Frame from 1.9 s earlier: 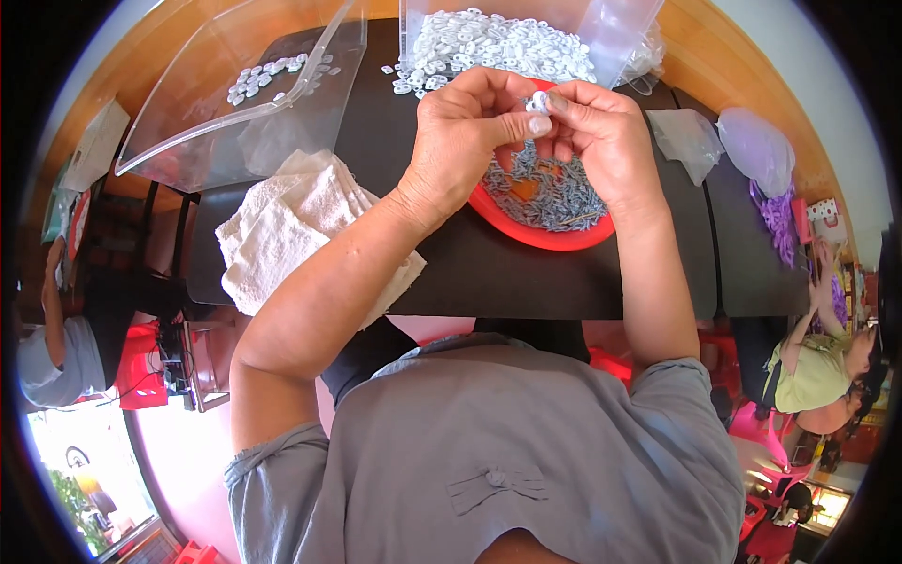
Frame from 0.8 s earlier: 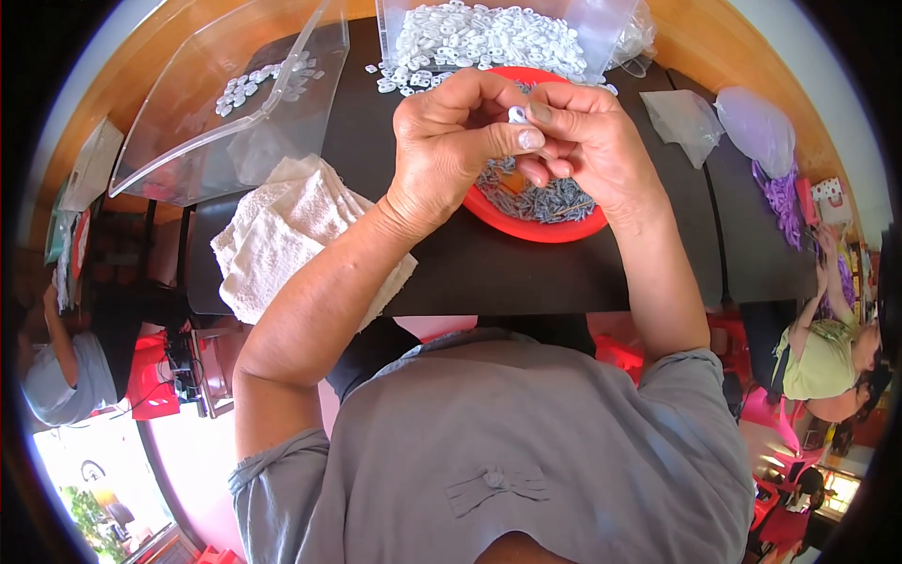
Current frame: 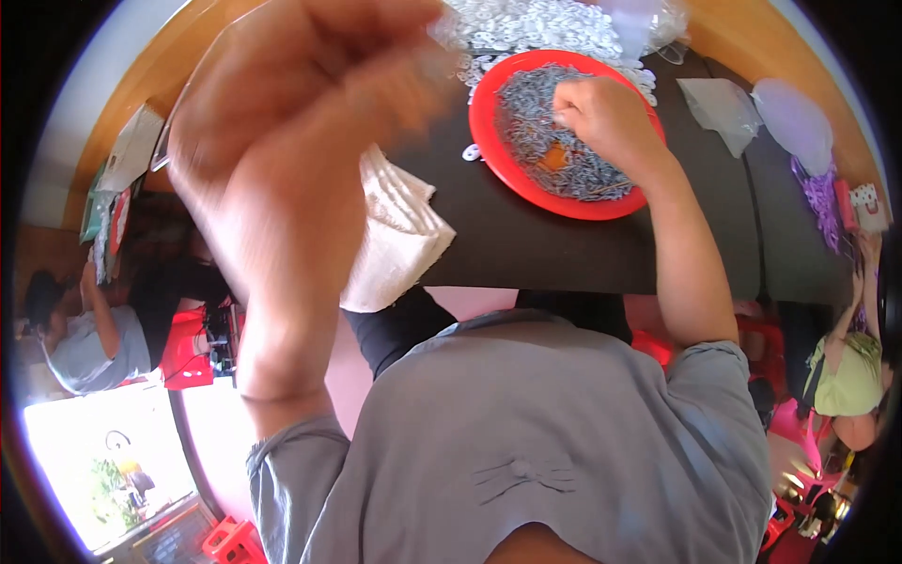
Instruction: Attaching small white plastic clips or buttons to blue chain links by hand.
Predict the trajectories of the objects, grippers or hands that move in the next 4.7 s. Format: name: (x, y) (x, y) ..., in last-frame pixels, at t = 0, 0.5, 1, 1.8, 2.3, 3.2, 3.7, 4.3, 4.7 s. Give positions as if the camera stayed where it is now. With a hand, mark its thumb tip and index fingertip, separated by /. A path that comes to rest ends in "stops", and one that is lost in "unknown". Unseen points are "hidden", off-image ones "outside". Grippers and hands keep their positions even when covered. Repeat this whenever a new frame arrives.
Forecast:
left hand: (393, 32)/(394, 16) (690, 342)/(698, 315) (587, 157)/(586, 148) (431, 82)/(430, 77) (440, 68)/(431, 65) (533, 79)/(528, 79) (523, 75)/(522, 84) stops
right hand: (559, 121)/(563, 115) (546, 97)/(544, 92) (554, 105)/(553, 101) (546, 106)/(546, 103) (546, 86)/(540, 84) (548, 70)/(538, 69) (539, 77)/(531, 75) (539, 74)/(540, 71) (540, 73)/(540, 78)

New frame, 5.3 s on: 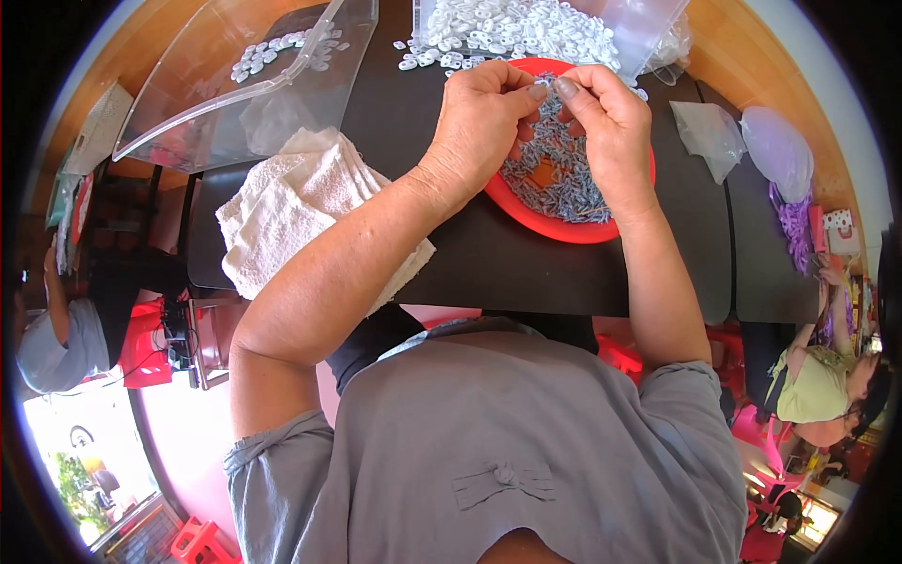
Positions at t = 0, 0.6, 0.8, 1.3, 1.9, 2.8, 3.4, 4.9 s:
left hand: (541, 91)/(539, 100) (539, 92)/(536, 102) (535, 89)/(531, 98) (534, 87)/(532, 98) (532, 95)/(526, 105) (528, 95)/(524, 103) (524, 94)/(517, 102) (532, 91)/(529, 99)

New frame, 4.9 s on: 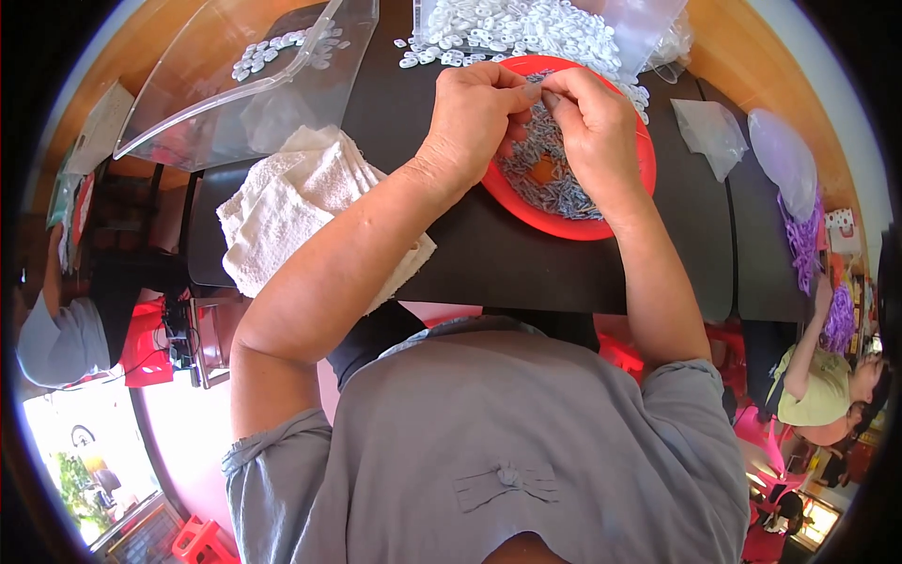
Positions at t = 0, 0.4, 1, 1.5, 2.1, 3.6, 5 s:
small white plastic clip: (538, 89) (540, 92) (548, 89) (550, 85) (528, 49) hidden (553, 64)
left hand: (533, 89)/(531, 97) (536, 87)/(533, 100) (535, 89)/(539, 103) (548, 88)/(543, 98) (559, 127)/(553, 127) (483, 46)/(498, 52) (522, 66)/(526, 71)
right hand: (555, 94)/(551, 88) (558, 100)/(548, 89) (568, 88)/(565, 80) (565, 88)/(562, 87) (534, 45)/(529, 40) (481, 97)/(473, 87) (566, 63)/(551, 68)

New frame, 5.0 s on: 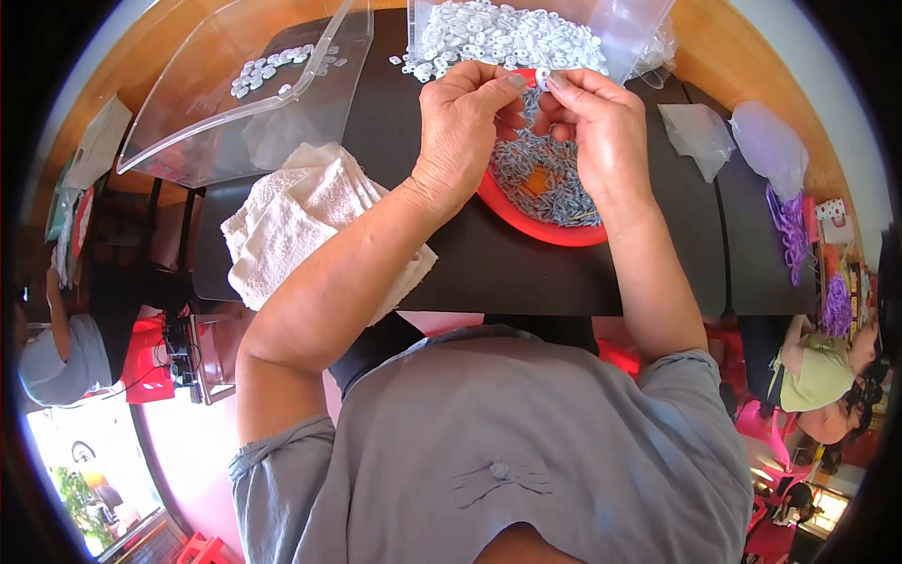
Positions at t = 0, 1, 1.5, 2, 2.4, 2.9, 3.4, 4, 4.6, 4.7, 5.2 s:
small white plastic clip: (543, 78) (543, 100) (541, 108) (533, 98) hidden hidden hidden hidden hidden hidden hidden
small white plastic clip: hidden hidden hidden hidden hidden hidden hidden (513, 85) (529, 114) (532, 120) (536, 101)
left hand: (513, 81)/(518, 86) (560, 121)/(546, 91) (564, 128)/(548, 101) (559, 112)/(539, 95) (441, 62)/(429, 52) (462, 94)/(467, 84) (456, 92)/(452, 84) (505, 85)/(507, 85) (525, 122)/(531, 88) (530, 127)/(539, 91) (539, 108)/(534, 108)
right hand: (555, 77)/(542, 82) (563, 90)/(548, 106) (558, 96)/(544, 117) (551, 95)/(533, 111) outside (520, 140)/(519, 106) (549, 131)/(544, 126) (550, 122)/(545, 120) (550, 122)/(537, 113) (545, 123)/(534, 116) (553, 107)/(542, 105)

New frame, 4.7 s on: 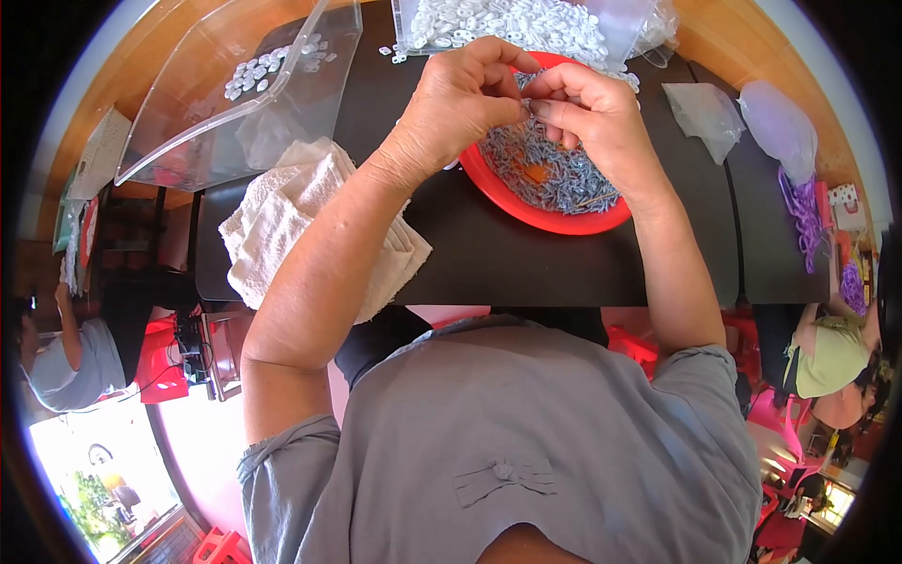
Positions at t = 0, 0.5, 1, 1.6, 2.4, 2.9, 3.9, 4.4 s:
small white plastic clip: (526, 103) (529, 83) (528, 90) (519, 81) (520, 83) (519, 81) (498, 67) (497, 66)
left hand: (524, 110)/(531, 73) (532, 90)/(528, 90) (522, 79)/(525, 92) (515, 80)/(512, 87) (512, 79)/(511, 84) (507, 77)/(511, 86) (489, 77)/(508, 79) (484, 71)/(518, 81)
right hand: (540, 105)/(528, 98) (547, 88)/(536, 86) (542, 91)/(533, 91) (558, 94)/(544, 66) (550, 139)/(549, 128) (538, 144)/(539, 136) (512, 140)/(494, 128) (502, 138)/(491, 128)

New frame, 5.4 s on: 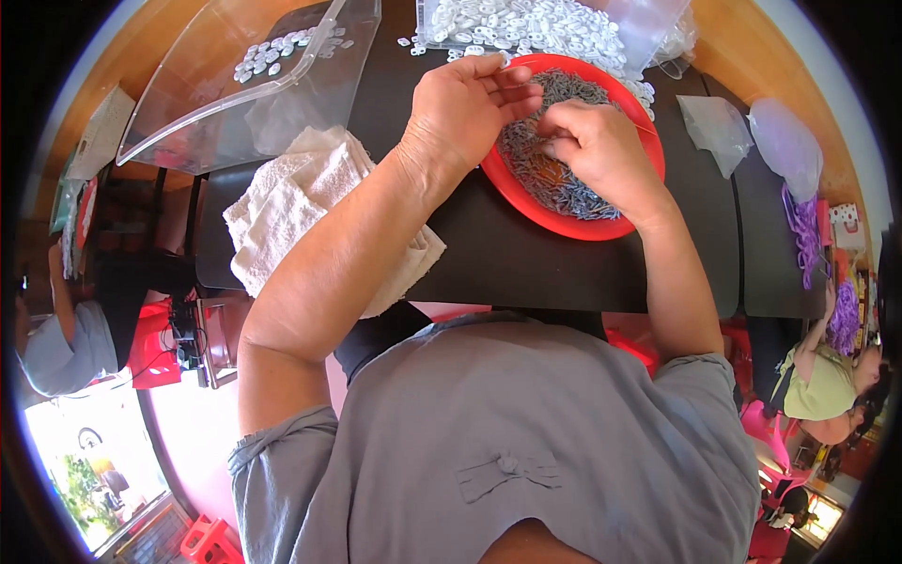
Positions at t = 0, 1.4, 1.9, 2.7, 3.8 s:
small white plastic clip: (505, 59) (549, 90) (549, 93) (554, 97) (562, 110)
left hand: (486, 59)/(507, 64) (537, 85)/(544, 90) (541, 87)/(543, 91) (543, 91)/(551, 96) (548, 106)/(549, 109)
right hand: (553, 143)/(552, 132) (576, 102)/(570, 100) (583, 104)/(571, 93) (583, 105)/(572, 89) (577, 105)/(568, 85)

